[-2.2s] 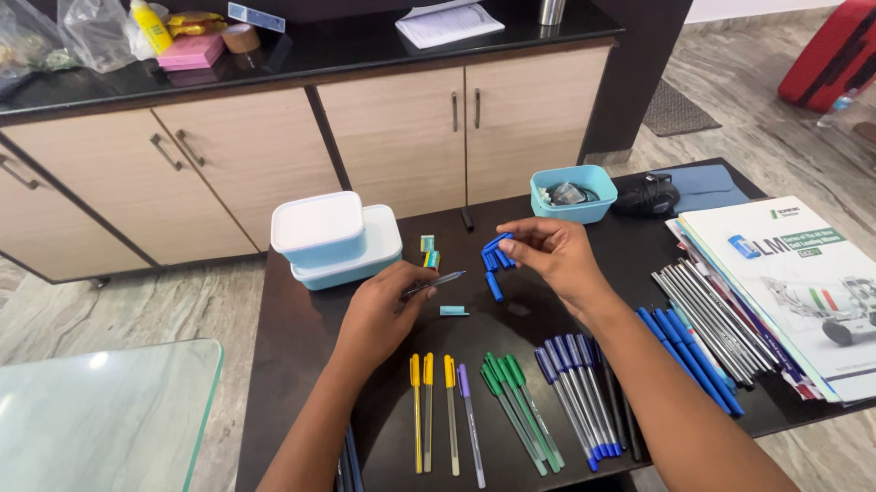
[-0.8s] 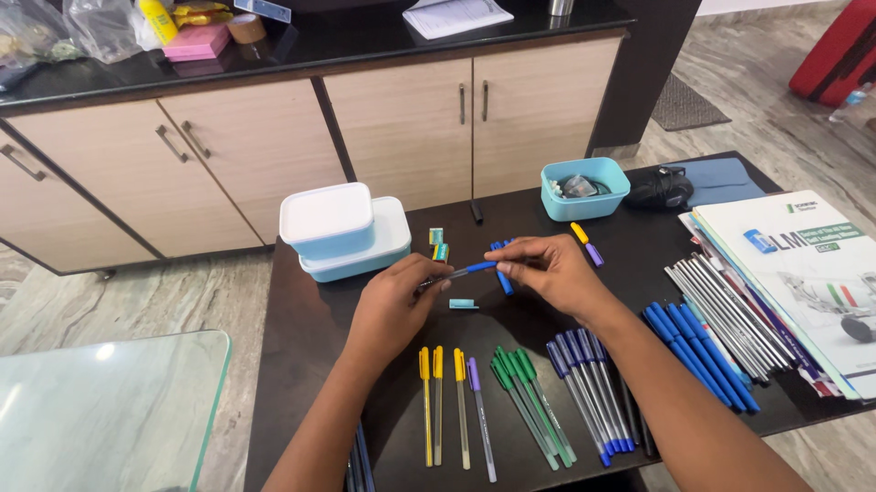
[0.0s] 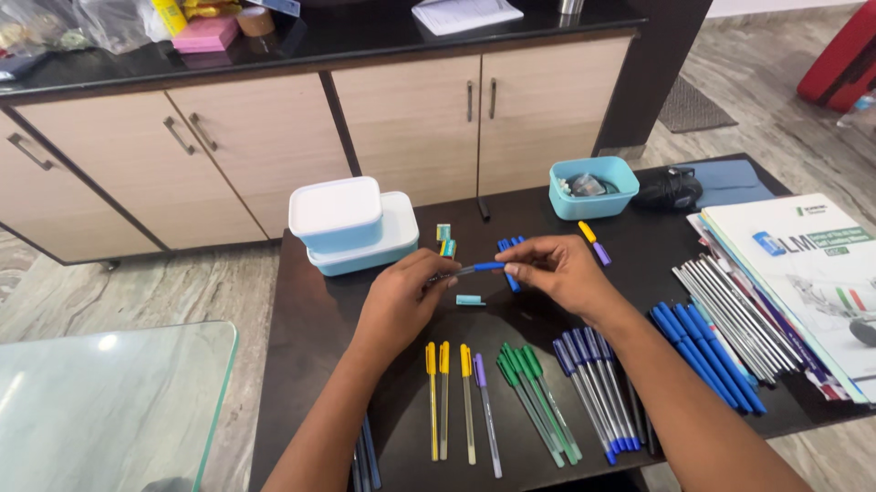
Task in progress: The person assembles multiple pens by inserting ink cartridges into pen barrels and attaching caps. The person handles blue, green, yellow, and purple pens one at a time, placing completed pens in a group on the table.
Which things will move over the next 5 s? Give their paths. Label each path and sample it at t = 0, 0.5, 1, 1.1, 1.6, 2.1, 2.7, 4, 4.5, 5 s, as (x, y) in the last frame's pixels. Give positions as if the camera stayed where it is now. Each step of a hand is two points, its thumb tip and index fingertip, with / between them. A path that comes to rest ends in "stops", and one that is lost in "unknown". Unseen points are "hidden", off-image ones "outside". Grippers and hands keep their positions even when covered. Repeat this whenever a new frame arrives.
translucent blue pen barrel: (446, 276) (448, 274) (450, 278) (451, 277) (448, 283) (407, 347) (420, 417) stops
translucent blue pen barrel: (356, 469) (356, 469) (356, 469) (356, 469) (356, 469) (356, 469) (356, 469) (417, 249) (443, 255) (463, 258)
blue pen cap: (489, 267) (489, 265) (485, 272) (483, 273) (483, 274) (411, 311) (415, 367) stops
blue pen cap: (521, 242) (521, 242) (521, 242) (521, 242) (521, 242) (521, 242) (521, 242) (521, 242) (545, 247) (518, 239)
left hand: (454, 280)/(456, 265) (454, 280)/(455, 268) (457, 283)/(461, 272) (457, 284)/(461, 272) (463, 291)/(461, 278) (416, 325)/(413, 291) (377, 397)/(354, 394) (419, 255)/(401, 242) (446, 263)/(435, 251) (464, 264)/(458, 255)
right hand: (509, 268)/(500, 257) (509, 269)/(500, 257) (505, 275)/(494, 267) (505, 276)/(494, 268) (506, 274)/(493, 264) (505, 270)/(493, 257) (513, 265)/(502, 254) (541, 261)/(534, 243) (548, 258)/(548, 235) (527, 246)/(527, 233)

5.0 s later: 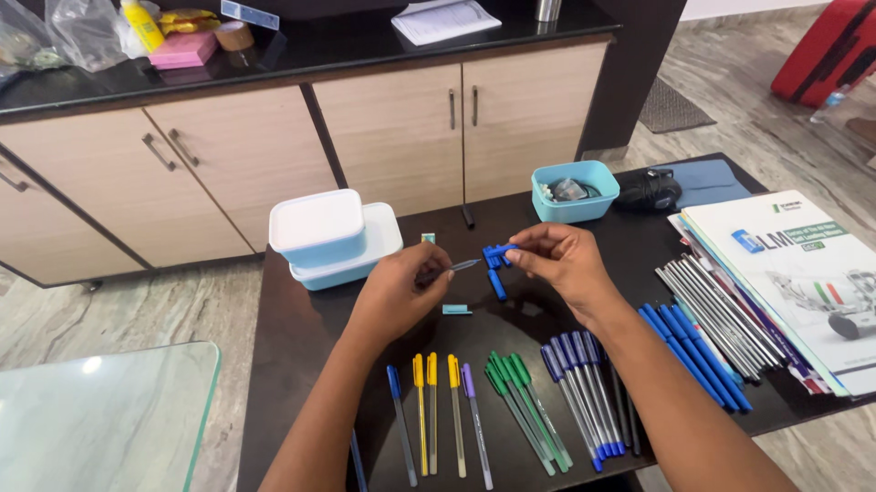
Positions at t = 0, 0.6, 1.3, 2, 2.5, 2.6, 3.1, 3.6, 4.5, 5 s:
translucent blue pen barrel: (448, 271) (447, 268) (452, 275) (390, 368) (404, 439) stops
translucent blue pen barrel: (351, 475) (351, 475) (351, 475) (351, 475) (351, 475) (351, 475) (349, 334) (420, 255) (452, 273) (456, 271)
blue pen cap: (504, 249) (502, 249) (487, 262) (400, 333) (400, 390) stops
left hand: (450, 277)/(443, 268) (457, 274)/(451, 266) (465, 276)/(460, 267) (405, 354)/(385, 367) (381, 410)/(355, 432) (357, 427)/(329, 438) (355, 327)/(335, 330) (429, 255)/(417, 248) (460, 278)/(456, 265) (461, 277)/(456, 267)
right hand: (513, 256)/(512, 243) (514, 254)/(512, 241) (507, 262)/(500, 248) (520, 249)/(505, 238) (531, 245)/(514, 239) (537, 241)/(520, 235) (528, 266)/(522, 247) (522, 279)/(523, 262) (518, 257)/(515, 244) (517, 261)/(506, 250)

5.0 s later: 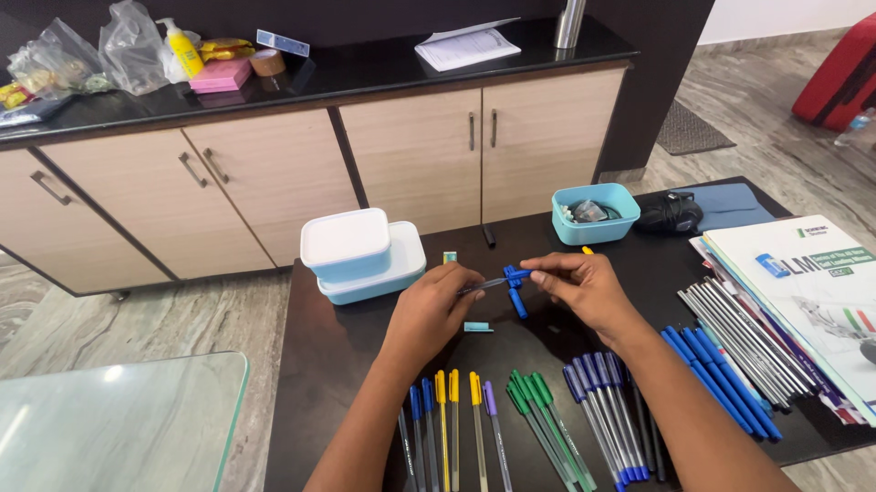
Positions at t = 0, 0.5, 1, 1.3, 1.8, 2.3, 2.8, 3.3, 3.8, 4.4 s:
translucent blue pen barrel: (476, 287) (469, 292) (473, 295) (428, 315) (354, 460) (371, 488) (371, 488) (371, 488) (371, 488) hidden
translucent blue pen barrel: (407, 450) (407, 450) (407, 450) (407, 450) (407, 450) (407, 450) (407, 407) (436, 290) (461, 291) (474, 286)
blue pen cap: (520, 275) (506, 285) (508, 289) (446, 295) (354, 431) (371, 425) (371, 425) (371, 425) hidden hidden
blue pen cap: (513, 273) (513, 273) (513, 273) (513, 273) (513, 273) (513, 273) (513, 273) (528, 279) (546, 290) (529, 275)
left hand: (480, 293)/(475, 283) (485, 297)/(480, 290) (490, 297)/(487, 288) (440, 310)/(433, 288) (365, 454)/(351, 402) (397, 446)/(371, 451) (412, 415)/(391, 417) (446, 287)/(435, 287) (462, 300)/(452, 290) (475, 293)/(468, 284)
right hand: (534, 278)/(523, 267) (527, 289)/(519, 275) (529, 290)/(522, 279) (537, 276)/(525, 266) (547, 266)/(539, 258) (548, 268)/(540, 259) (546, 283)/(531, 268) (557, 292)/(529, 274) (554, 292)/(552, 283) (537, 284)/(529, 274)

